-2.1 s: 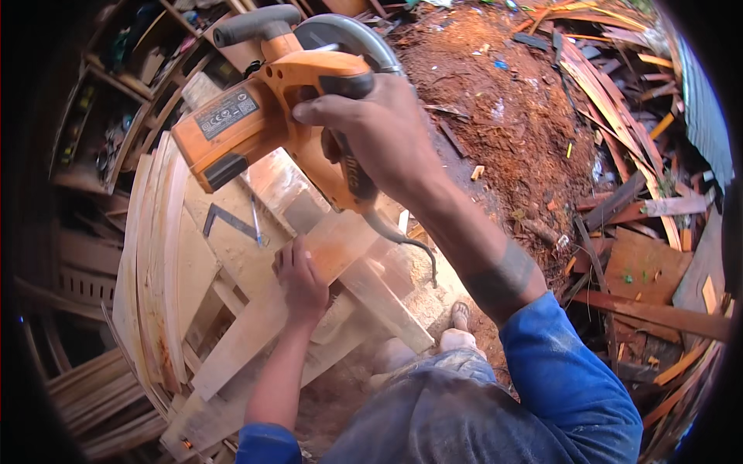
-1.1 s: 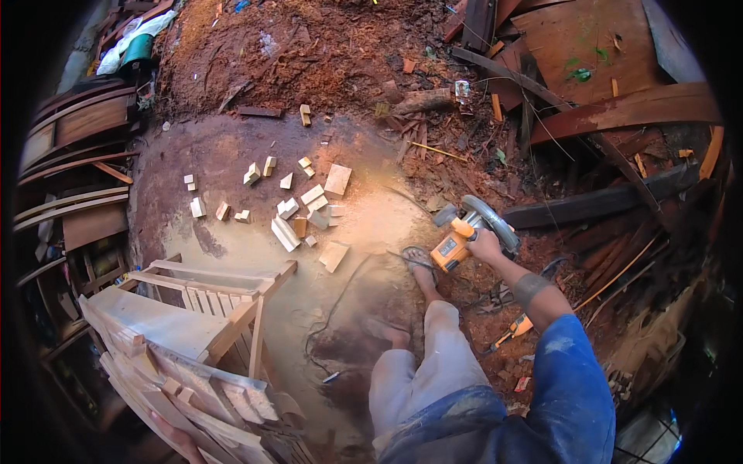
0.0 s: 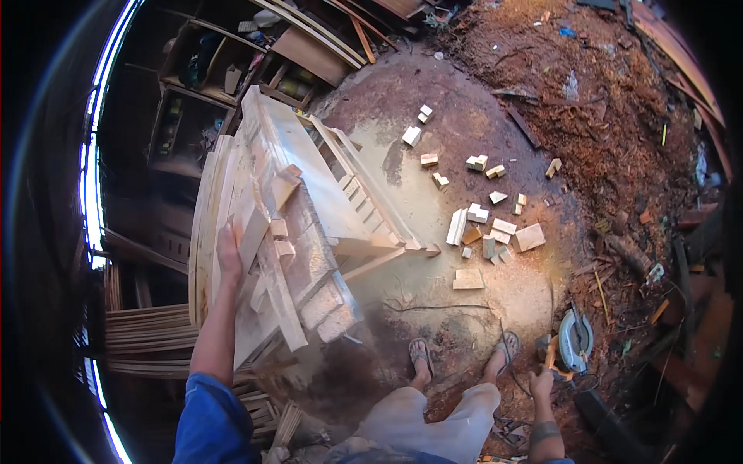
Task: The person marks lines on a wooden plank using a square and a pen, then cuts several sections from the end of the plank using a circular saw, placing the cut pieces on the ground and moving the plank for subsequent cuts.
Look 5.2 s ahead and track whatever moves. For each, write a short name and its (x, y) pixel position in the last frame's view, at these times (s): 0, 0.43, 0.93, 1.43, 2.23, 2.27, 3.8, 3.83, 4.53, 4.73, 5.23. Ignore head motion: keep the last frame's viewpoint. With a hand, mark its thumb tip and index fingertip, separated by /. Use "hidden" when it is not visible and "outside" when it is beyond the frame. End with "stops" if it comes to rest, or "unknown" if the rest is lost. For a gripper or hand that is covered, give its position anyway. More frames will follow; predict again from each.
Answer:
pale curved wooden plank: (241, 258) (226, 276) (262, 260) (292, 298) outside outside hidden hidden hidden hidden hidden
curved wooden plank with an orange-brown stain: (212, 220) (212, 220) (212, 220) (212, 220) (212, 220) (212, 220) (212, 220) (212, 220) (221, 244) (219, 243) (224, 290)
left hand: (226, 225)/(233, 217) (238, 234)/(230, 218) (242, 317)/(227, 284) (243, 352)/(237, 314) outside outside (292, 385)/(297, 372) (283, 380)/(288, 368) (223, 269)/(206, 259) (219, 274)/(204, 263) (224, 369)/(210, 347)
right hand: (530, 371)/(542, 362) (311, 203)/(296, 174) (378, 217)/(414, 190) (296, 396)/(350, 369) outside outside (497, 456)/(517, 446) (497, 456)/(516, 444) (280, 390)/(291, 379) (266, 381)/(275, 373) (211, 304)/(229, 298)

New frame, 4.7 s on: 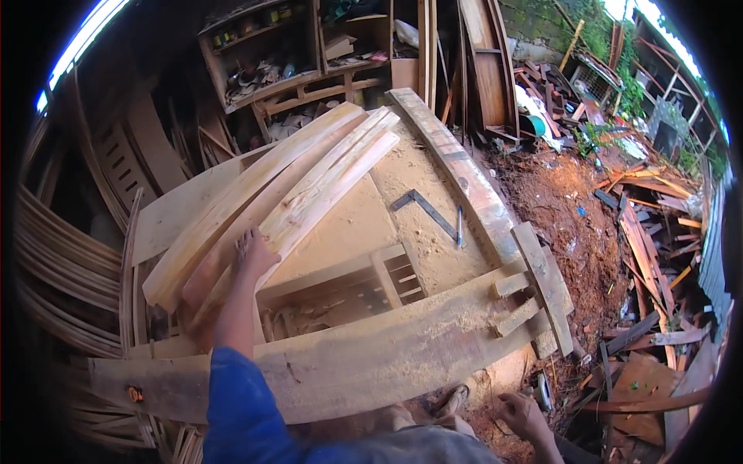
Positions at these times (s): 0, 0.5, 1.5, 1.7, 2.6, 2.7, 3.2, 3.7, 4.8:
orange circular saw: (541, 392) (541, 392) (541, 392) (541, 392) (545, 392) (548, 384) (625, 338) (613, 319) (597, 314)
curved wooden plank with an orange-brown stain: (293, 212) (429, 308) (518, 317) (503, 319) (537, 261) (552, 277) (497, 323) (481, 317) (514, 300)
left hand: (276, 256)/(254, 224) (310, 425)/(286, 384) (525, 313)/(529, 277) (546, 275)/(540, 243) (544, 268)/(533, 232) (553, 278)/(543, 241) (549, 271)/(543, 255) (540, 268)/(529, 256) (547, 269)/(535, 264)
right hand: (498, 408)/(503, 398) (449, 321)/(437, 318) (510, 420)/(500, 429) (519, 426)/(512, 433) (542, 395)/(541, 395) (549, 385)/(549, 389) (644, 355)/(638, 353) (638, 334)/(630, 326) (632, 326)/(622, 320)

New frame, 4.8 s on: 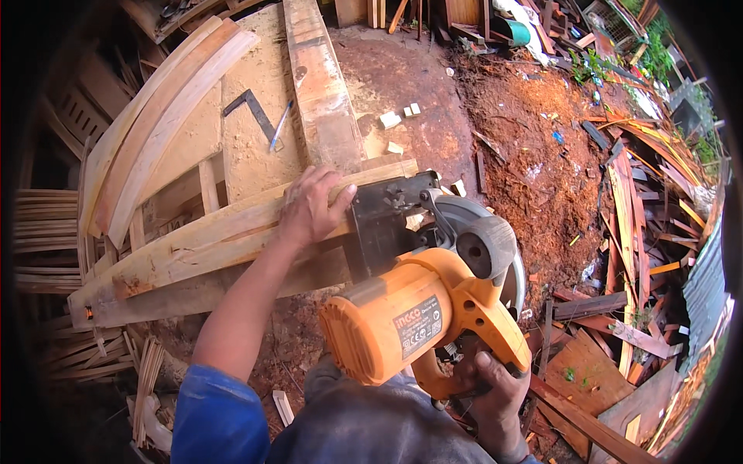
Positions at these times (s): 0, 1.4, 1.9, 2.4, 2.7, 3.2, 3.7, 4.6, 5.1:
orange circular saw: (432, 292) (426, 274) (426, 283) (426, 275) (425, 270) (424, 259) (420, 238) (407, 200) (398, 171)
curved wooden plank with an orange-brown stain: (238, 232) (238, 226) (237, 226) (239, 224) (239, 225) (237, 223) (238, 222) (235, 219) (230, 216)
left hand: (351, 189)/(340, 178) (344, 184)/(342, 184) (346, 186)/(341, 187) (346, 184)/(342, 184) (345, 184)/(342, 184) (344, 184)/(339, 184) (338, 186)/(334, 190) (340, 189)/(333, 196) (335, 189)/(331, 190)
right hand: (479, 357)/(480, 327) (486, 343)/(477, 327) (486, 358)/(476, 345) (487, 348)/(478, 325) (489, 344)/(481, 322) (488, 334)/(476, 320) (485, 319)/(476, 296) (473, 289)/(466, 272) (467, 258)/(466, 255)

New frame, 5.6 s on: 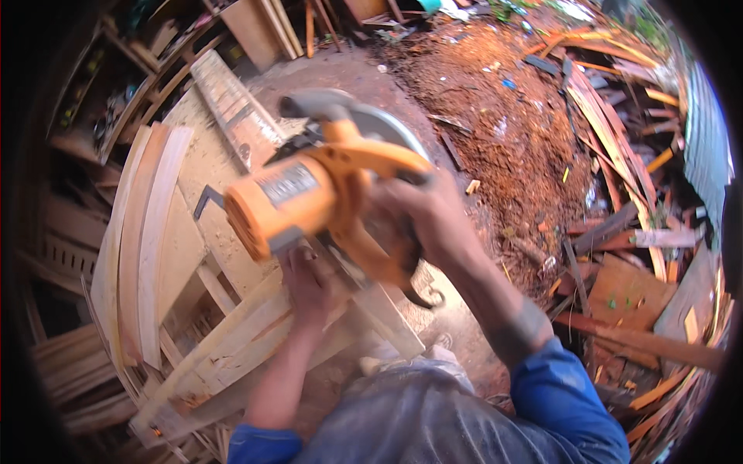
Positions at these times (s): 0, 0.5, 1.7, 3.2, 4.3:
orange circular saw: (327, 183) (548, 266) (558, 369) (534, 389) (535, 361)
curved wooden plank with an orange-brown stain: (246, 336) (264, 336) (226, 433) (316, 283) (260, 319)
left hand: (309, 254)/(310, 256) (309, 271)/(303, 268) (249, 437)/(226, 417) (423, 180)/(399, 189) (323, 288)/(293, 240)
right hand: (374, 189)/(373, 194) (575, 311)/(567, 277) (570, 379)/(569, 370) (543, 405)/(542, 400) (554, 397)/(551, 384)

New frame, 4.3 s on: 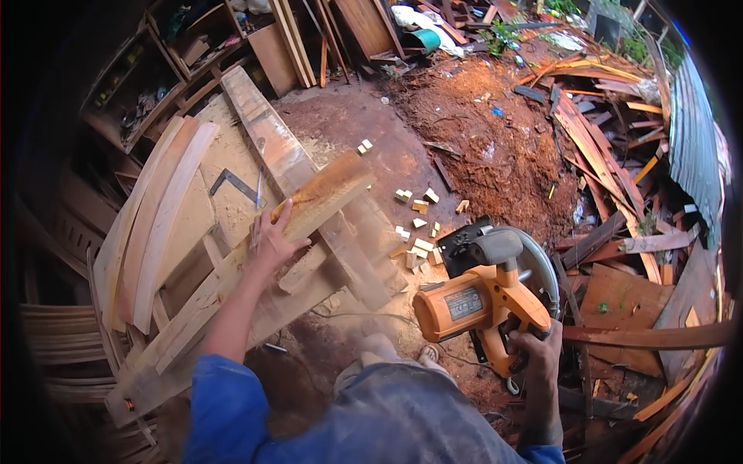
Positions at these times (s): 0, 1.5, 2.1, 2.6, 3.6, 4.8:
orange circular saw: (488, 295) (397, 233) (395, 235) (395, 233) (390, 222) (371, 199)
curved wooden plank with an orange-brown stain: (250, 261) (248, 250) (252, 243) (253, 241) (251, 246) (244, 248)
right hand: (516, 335)/(512, 324) (438, 246)/(440, 245) (435, 236)/(430, 238) (433, 230)/(429, 229) (421, 208)/(420, 211) (403, 189)/(411, 185)

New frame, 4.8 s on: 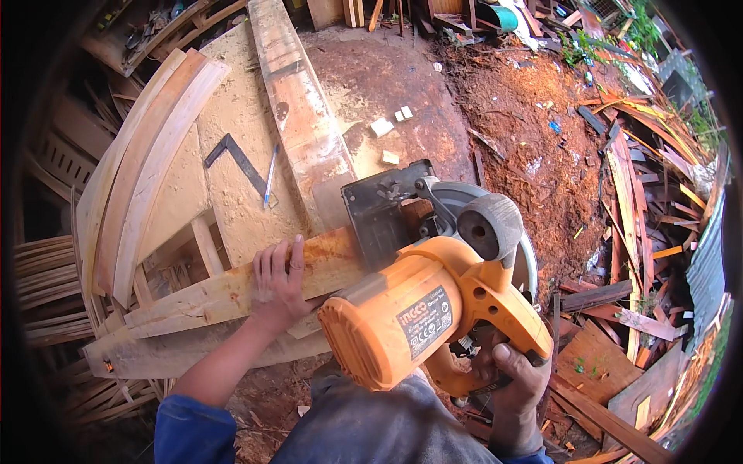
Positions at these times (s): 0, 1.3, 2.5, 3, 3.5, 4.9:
orange circular saw: (432, 281) (386, 138) (469, 353) (464, 346) stops
curved wooden plank with an orange-brown stain: (244, 290) (243, 298) (302, 252) (326, 266) (279, 296) outside
left hand: (328, 291)/(297, 237) (319, 287)/(296, 234) (260, 243)/(244, 197) (282, 250)/(262, 198) (285, 278)/(269, 223) outside
right hand: (498, 351)/(499, 315) (426, 159)/(417, 168) (458, 361)/(462, 357) (446, 367)/(452, 358) (393, 399)/(406, 393) outside

